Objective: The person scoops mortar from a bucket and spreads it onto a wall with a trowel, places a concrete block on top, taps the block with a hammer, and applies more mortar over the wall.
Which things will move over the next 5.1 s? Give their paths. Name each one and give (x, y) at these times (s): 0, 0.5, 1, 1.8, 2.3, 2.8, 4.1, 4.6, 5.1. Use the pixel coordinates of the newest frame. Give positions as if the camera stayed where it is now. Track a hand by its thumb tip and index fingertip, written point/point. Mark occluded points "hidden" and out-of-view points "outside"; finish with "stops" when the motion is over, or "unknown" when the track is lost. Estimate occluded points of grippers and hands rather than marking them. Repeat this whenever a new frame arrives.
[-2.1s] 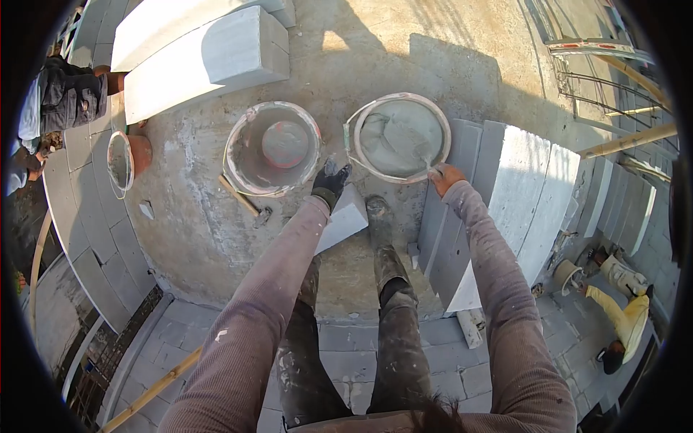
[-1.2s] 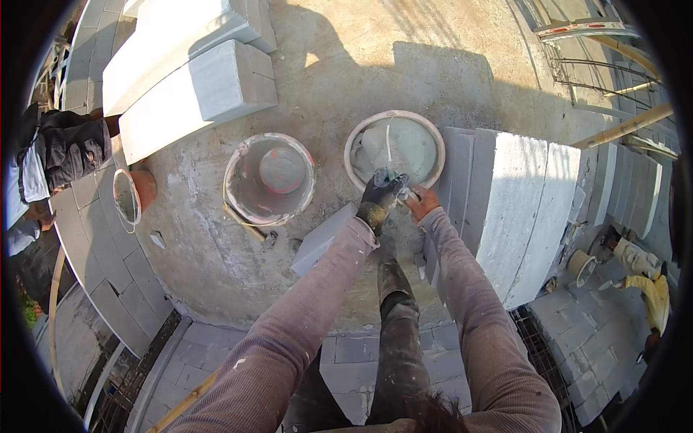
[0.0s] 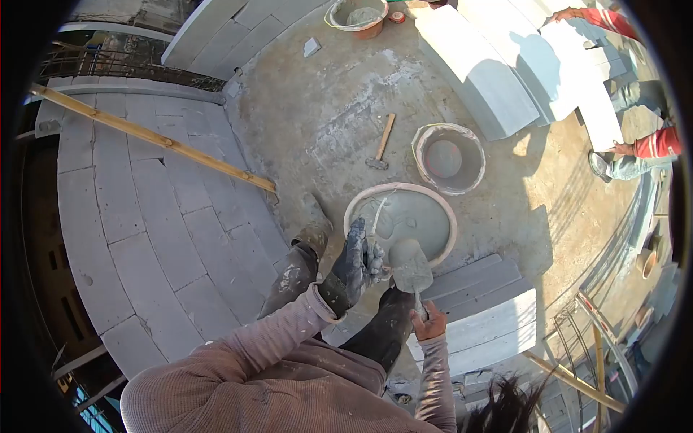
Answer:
bucket of mortar: (401, 226) (303, 176) stops
mortar trowel: (412, 272) (322, 183) (244, 167) (36, 144) (43, 112) (48, 107) (32, 131) hidden (34, 147)
left hand: (359, 221)/(374, 247) (261, 167)/(273, 175) (266, 195)/(268, 198) (218, 265)/(222, 262) (218, 231)/(222, 225) (215, 237)/(215, 233) (212, 226)/(211, 226) (223, 237)/(221, 236) (219, 244)/(225, 234)
right hand: (412, 307)/(419, 306) (323, 213)/(331, 213) (247, 194)/(255, 182) (34, 127)/(36, 121) unknown

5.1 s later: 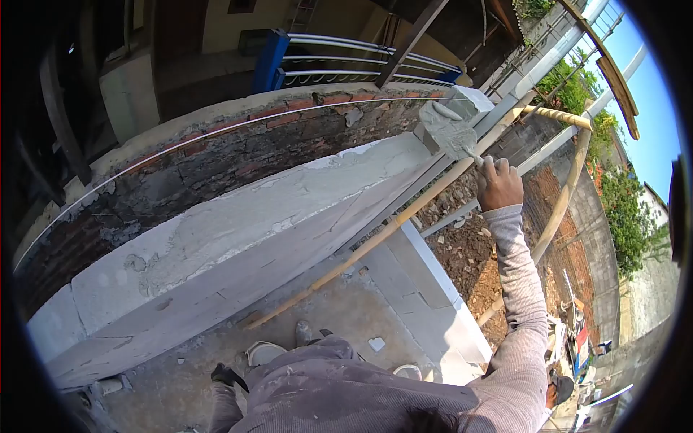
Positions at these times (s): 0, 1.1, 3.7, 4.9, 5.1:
mortar trowel: (453, 133) (176, 311) hidden hidden hidden
left hand: (219, 354)/(227, 355) (190, 398)/(196, 400) outside outside outside
right hand: (487, 170)/(491, 160) (201, 362)/(188, 357) (202, 414)/(205, 412) outside outside

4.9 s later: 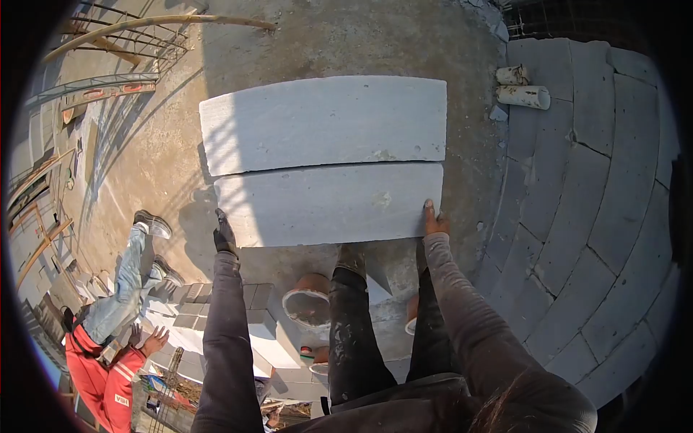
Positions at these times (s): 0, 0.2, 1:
long white concrete block: (328, 204) (335, 223) (330, 209)
left hand: (222, 208)/(226, 209) (223, 222)/(224, 220) (254, 243)/(245, 238)
right hand: (425, 201)/(435, 213) (432, 226)/(449, 238) (354, 219)/(350, 182)

